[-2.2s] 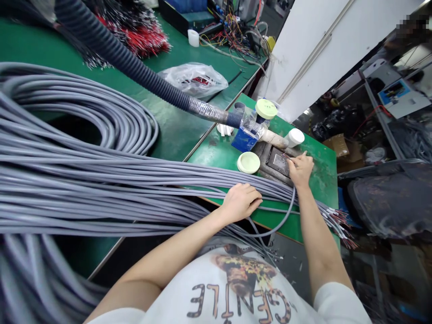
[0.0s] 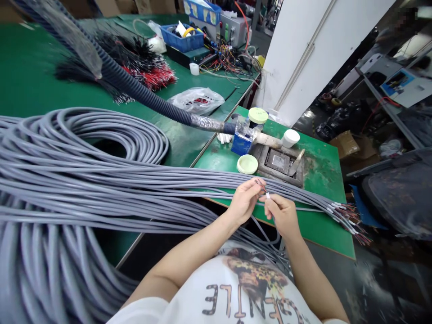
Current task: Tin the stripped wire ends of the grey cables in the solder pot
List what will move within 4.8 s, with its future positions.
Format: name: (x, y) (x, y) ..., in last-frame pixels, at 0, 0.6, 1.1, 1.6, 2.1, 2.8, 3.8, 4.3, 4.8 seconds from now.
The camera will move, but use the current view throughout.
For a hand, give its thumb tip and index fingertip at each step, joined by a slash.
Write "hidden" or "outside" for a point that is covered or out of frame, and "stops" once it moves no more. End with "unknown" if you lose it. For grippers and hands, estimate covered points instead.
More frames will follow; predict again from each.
grey cable with stripped ends: (277, 234) (274, 224) (273, 235) (265, 232) (264, 233) (265, 228) (299, 184) (282, 190) (307, 181)
left hand: (264, 187)/(265, 189) (267, 197)/(273, 200) (276, 211)/(277, 221) (268, 209)/(272, 214) (264, 208)/(267, 218) (255, 187)/(260, 188) unknown
right hand: (264, 200)/(259, 202) (275, 204)/(272, 205) (272, 202)/(273, 204) (282, 185)/(287, 192) (260, 193)/(261, 195) (266, 208)/(258, 201) (261, 146)/(257, 149) (249, 149)/(249, 150) (269, 143)/(266, 144)

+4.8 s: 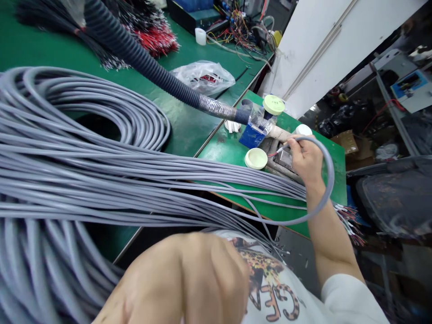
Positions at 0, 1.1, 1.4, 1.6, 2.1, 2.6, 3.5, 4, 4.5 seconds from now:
grey cable with stripped ends: (329, 189) (309, 188) (327, 194) (357, 215) (357, 215) (329, 193) (358, 207) (306, 244) (281, 236)
right hand: (290, 141)/(284, 142) (302, 146)/(300, 147) (312, 150)/(307, 149) (328, 164)/(319, 160) (336, 170)/(326, 166) (320, 156)/(313, 154) (337, 166)/(328, 164) (289, 220)/(287, 215) (285, 232)/(281, 233)

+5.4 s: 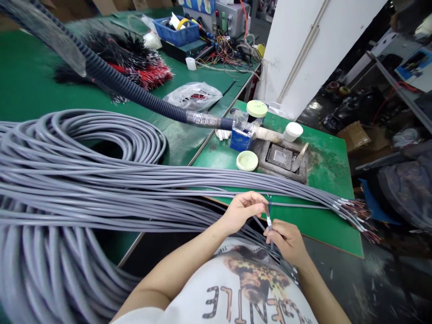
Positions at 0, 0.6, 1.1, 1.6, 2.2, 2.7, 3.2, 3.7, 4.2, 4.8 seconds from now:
grey cable with stripped ends: (271, 229) (278, 236) (300, 217) (300, 213) (305, 212) (311, 266) hidden hidden hidden hidden
grey cable with stripped ends: (290, 205) (290, 205) (290, 205) (290, 205) (290, 205) (290, 205) (304, 214) (294, 233) (288, 228) (282, 229)
left hand: (265, 207)/(266, 204) (270, 204)/(266, 205) (261, 194)/(262, 193) (261, 195)/(263, 194) (261, 195)/(263, 194) (275, 209)/(275, 205) (285, 216)/(284, 217) (292, 214)/(291, 212) (281, 205)/(278, 205) (275, 205)/(272, 206)
right hand: (269, 231)/(269, 245) (270, 205)/(267, 206) (290, 164)/(295, 172) (286, 157)/(290, 162) (294, 158)/(299, 169) (359, 262)/(360, 268) (364, 221)/(347, 213) (296, 239)/(292, 247) (288, 230)/(278, 227) (283, 234)/(275, 233)

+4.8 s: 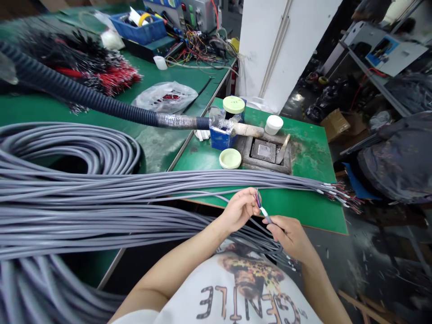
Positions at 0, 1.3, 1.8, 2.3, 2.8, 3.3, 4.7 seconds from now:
grey cable with stripped ends: (269, 221) (269, 219) (268, 220) (268, 216) (264, 213) (263, 214) (276, 206)
left hand: (258, 198)/(256, 200) (258, 199)/(253, 197) (253, 195)/(252, 195) (257, 206)/(256, 203) (252, 196)/(254, 193) (254, 195)/(253, 196) (227, 182)/(227, 180)
right hand: (269, 225)/(263, 225) (269, 223)/(263, 225) (268, 222)/(262, 226) (267, 218)/(262, 222) (263, 217)/(260, 219) (263, 218)/(263, 221) (251, 163)/(253, 171)

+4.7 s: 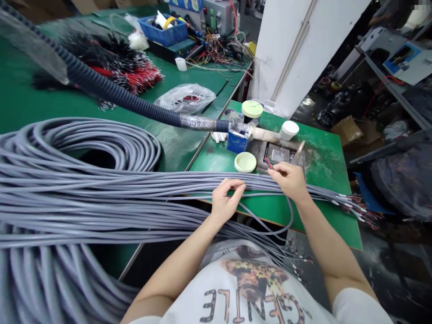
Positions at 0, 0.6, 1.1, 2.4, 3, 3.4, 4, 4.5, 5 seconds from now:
grey cable with stripped ends: (291, 214) (282, 204) (287, 202) (294, 203) (282, 204) (291, 201) (297, 200) (299, 200) (284, 212)
left hand: (244, 186)/(244, 185) (241, 188)/(244, 187) (241, 188)/(244, 187) (242, 188)/(244, 188) (241, 188)/(244, 188) (241, 188)/(243, 187) (241, 188)/(244, 188) (241, 188)/(243, 188) (253, 188)/(252, 184)
right hand: (270, 170)/(271, 177) (250, 158)/(251, 161) (264, 153)/(265, 158) (276, 153)/(277, 158) (251, 159)/(251, 162) (271, 153)/(272, 158) (285, 154)/(284, 156) (285, 153)/(286, 158) (268, 174)/(269, 180)

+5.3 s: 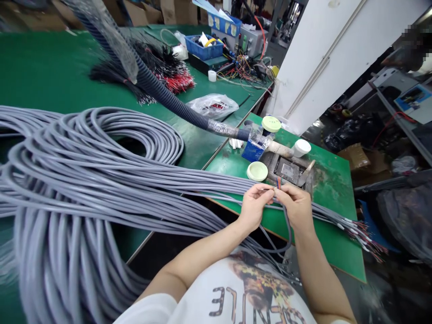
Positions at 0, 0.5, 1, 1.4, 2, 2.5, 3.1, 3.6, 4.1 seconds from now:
grey cable with stripped ends: (289, 229) (289, 236) (285, 240) (278, 241) (280, 238) (275, 240) (273, 244) (331, 228) (297, 197)
left hand: (273, 192)/(271, 189) (275, 201)/(275, 191) (282, 217)/(283, 221) (278, 215)/(279, 219) (276, 219)/(277, 223) (271, 214)/(274, 215) (269, 211)/(271, 216) (252, 188)/(253, 184) (249, 189)/(252, 186)
right hand: (275, 191)/(273, 195) (282, 205)/(280, 188) (282, 203)/(279, 204) (281, 188)/(275, 196) (275, 200)/(278, 208) (284, 203)/(281, 211) (283, 224)/(271, 218) (296, 177)/(290, 171) (272, 154)/(268, 156)

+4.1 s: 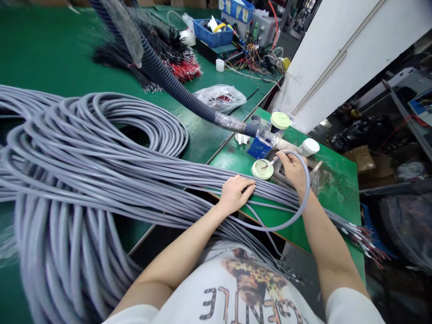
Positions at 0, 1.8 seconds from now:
right hand: (281, 153)/(276, 155) (312, 160)/(309, 162)

